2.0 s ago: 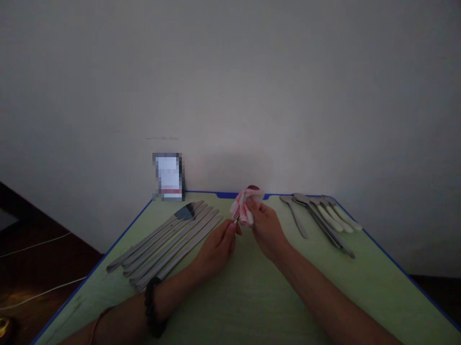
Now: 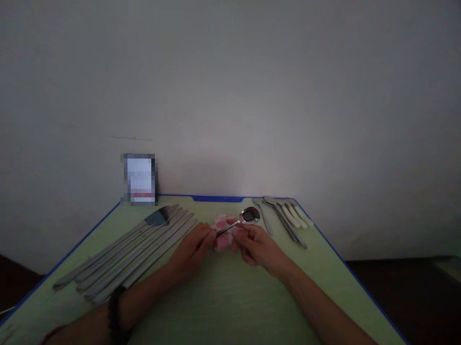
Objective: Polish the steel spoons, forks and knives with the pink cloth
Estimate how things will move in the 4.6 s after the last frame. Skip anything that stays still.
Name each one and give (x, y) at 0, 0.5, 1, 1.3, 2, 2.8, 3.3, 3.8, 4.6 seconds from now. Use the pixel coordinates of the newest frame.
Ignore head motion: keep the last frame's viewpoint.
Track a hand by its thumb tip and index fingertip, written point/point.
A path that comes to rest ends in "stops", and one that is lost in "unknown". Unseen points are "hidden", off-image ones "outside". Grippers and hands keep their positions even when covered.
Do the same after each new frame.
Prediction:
pink and white checked cloth: (226, 233) (230, 233) (230, 233) (230, 233) (230, 233) (230, 233) (230, 233) (226, 233) (217, 228)
steel spoon: (234, 224) (253, 211) (271, 207) (266, 202) (269, 203) (272, 204) (284, 218) stops
left hand: (215, 232)/(213, 247) (220, 242)/(223, 252) (217, 251)/(230, 237) (218, 251)/(229, 237) (218, 251)/(230, 238) (219, 251)/(229, 238) (219, 251)/(229, 238) (217, 248)/(223, 235) (177, 246)/(185, 230)
right hand: (231, 228)/(223, 225) (254, 205)/(249, 212) (271, 208)/(270, 213) (265, 207)/(264, 207) unknown

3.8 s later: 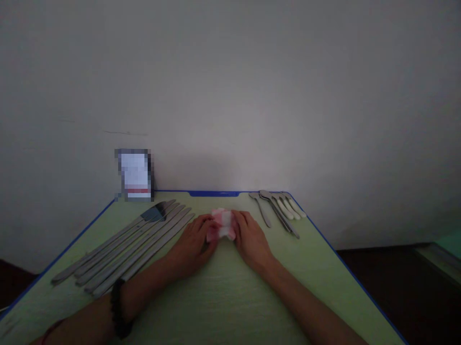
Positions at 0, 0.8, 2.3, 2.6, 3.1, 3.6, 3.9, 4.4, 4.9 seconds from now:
pink and white checked cloth: (223, 225) (215, 221) (209, 216) (211, 216) (242, 204) (238, 197) (237, 195) stops
steel table knife: (149, 253) (149, 253) (149, 253) (167, 229) (198, 228) (209, 211) (216, 207) stops
left hand: (215, 240)/(220, 227) (175, 239)/(183, 224) (161, 235)/(161, 217) (165, 242)/(165, 234) (187, 232)/(189, 232) (210, 214)/(209, 219) (219, 209)/(220, 216) (221, 212)/(222, 223) (221, 210)/(221, 222)
right hand: (236, 223)/(231, 213) (222, 226)/(224, 219) (217, 223)/(219, 214) (212, 230)/(213, 220) (237, 207)/(234, 205) (231, 201)/(230, 191) (232, 201)/(231, 193) (233, 203)/(229, 202) (231, 197)/(230, 191)

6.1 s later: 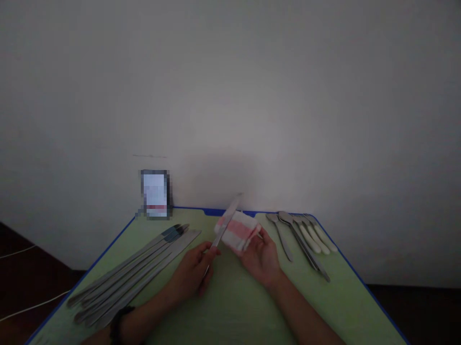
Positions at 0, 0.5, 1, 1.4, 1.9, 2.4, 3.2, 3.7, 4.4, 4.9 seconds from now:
pink and white checked cloth: (238, 231) (231, 233) (229, 236) (228, 238) (237, 234) (233, 238) (228, 244) (231, 244) (240, 235) (274, 210)
steel table knife: (218, 241) (227, 240) (229, 238) (229, 236) (236, 238) (235, 240) (232, 242) (232, 244) (235, 243) (246, 241)
left hand: (218, 248)/(219, 257) (224, 255)/(222, 268) (224, 259)/(224, 270) (221, 252)/(221, 266) (225, 268)/(226, 282) (225, 270)/(226, 289) (227, 270)/(225, 295) (226, 276)/(217, 301) (220, 262)/(222, 277) (221, 267)/(216, 287)
right hand: (255, 222)/(238, 222) (237, 227)/(229, 230) unknown

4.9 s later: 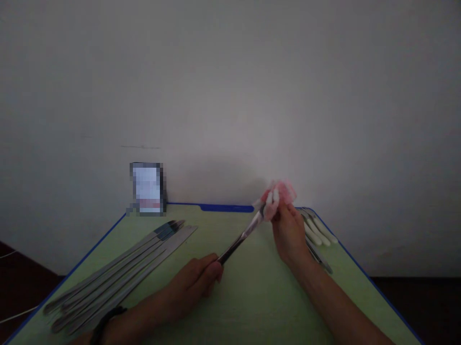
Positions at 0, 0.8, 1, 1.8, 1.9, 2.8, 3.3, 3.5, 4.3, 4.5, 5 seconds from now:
pink and white checked cloth: (276, 199) (256, 212) (229, 237) (255, 214) (253, 215) (278, 198) (268, 205) (281, 196) (280, 199) (235, 231) (244, 223)
steel table knife: (246, 233) (241, 234) (233, 235) (247, 229) (246, 228) (251, 229) (249, 232) (254, 229) (252, 235) (237, 234) (241, 234)
left hand: (220, 261)/(215, 282) (221, 266)/(218, 268) (217, 265)/(216, 264) (222, 257)/(234, 278) (223, 262)/(233, 285) (221, 254)/(212, 277) (225, 257)/(211, 283) (222, 259)/(209, 288) (228, 270)/(215, 302) (226, 257)/(213, 292) (228, 272)/(222, 299)
right hand: (274, 195)/(266, 195) (253, 208)/(242, 214) (226, 232)/(219, 238) (262, 202)/(250, 207) (259, 206)/(246, 208) (278, 191)/(269, 197) (261, 201)/(250, 206) (275, 193)/(266, 196) (280, 192)/(264, 196) (241, 220)/(225, 232) (241, 217)/(229, 225)

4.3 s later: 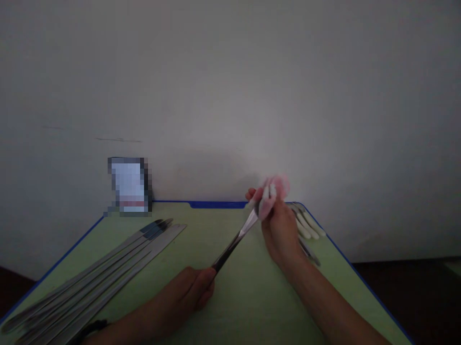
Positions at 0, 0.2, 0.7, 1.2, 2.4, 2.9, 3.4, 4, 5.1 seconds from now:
pink and white checked cloth: (270, 196) (223, 230) (233, 221) (228, 227) (255, 204) (251, 207) (236, 221) (231, 226) (255, 204)
steel table knife: (242, 232) (226, 232) (230, 232) (227, 239) (234, 235) (231, 238) (232, 233) (234, 228) (235, 243)
left hand: (217, 270)/(203, 303) (214, 257)/(201, 293) (216, 273)/(210, 301) (218, 278)/(202, 313) (213, 265)/(201, 297) (215, 262)/(199, 295) (212, 259)/(207, 291) (205, 259)/(194, 284) (213, 281)/(212, 290)
right hand: (270, 188)/(254, 192) (230, 218)/(213, 231) (230, 215)/(218, 224) (234, 217)/(219, 223) (253, 199)/(235, 206) (246, 205)/(229, 208) (235, 213)/(221, 219) (231, 220)/(214, 226) (256, 195)/(239, 205)

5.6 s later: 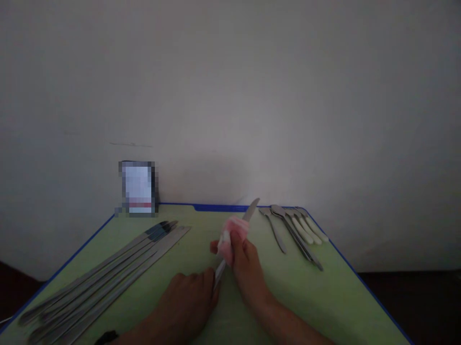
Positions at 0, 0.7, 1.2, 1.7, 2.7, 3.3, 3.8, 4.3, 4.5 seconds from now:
pink and white checked cloth: (232, 238) (239, 234) (276, 205) (274, 207) (270, 209) (267, 214) (265, 212) (272, 213) (266, 216)
steel table knife: (230, 248) (228, 256) (245, 248) (230, 247) (246, 249) (242, 243) (243, 243) (243, 245) (241, 247)
left hand: (214, 281)/(210, 288) (219, 287)/(214, 294) (219, 295)/(215, 308) (219, 276)/(220, 290) (223, 297)/(219, 314) (219, 279)/(226, 275) (216, 275)/(219, 268) (210, 280)/(217, 267) (213, 279)/(218, 270)
right hand: (235, 226)/(218, 240) (240, 224)/(223, 232) (277, 193)/(263, 195) unknown

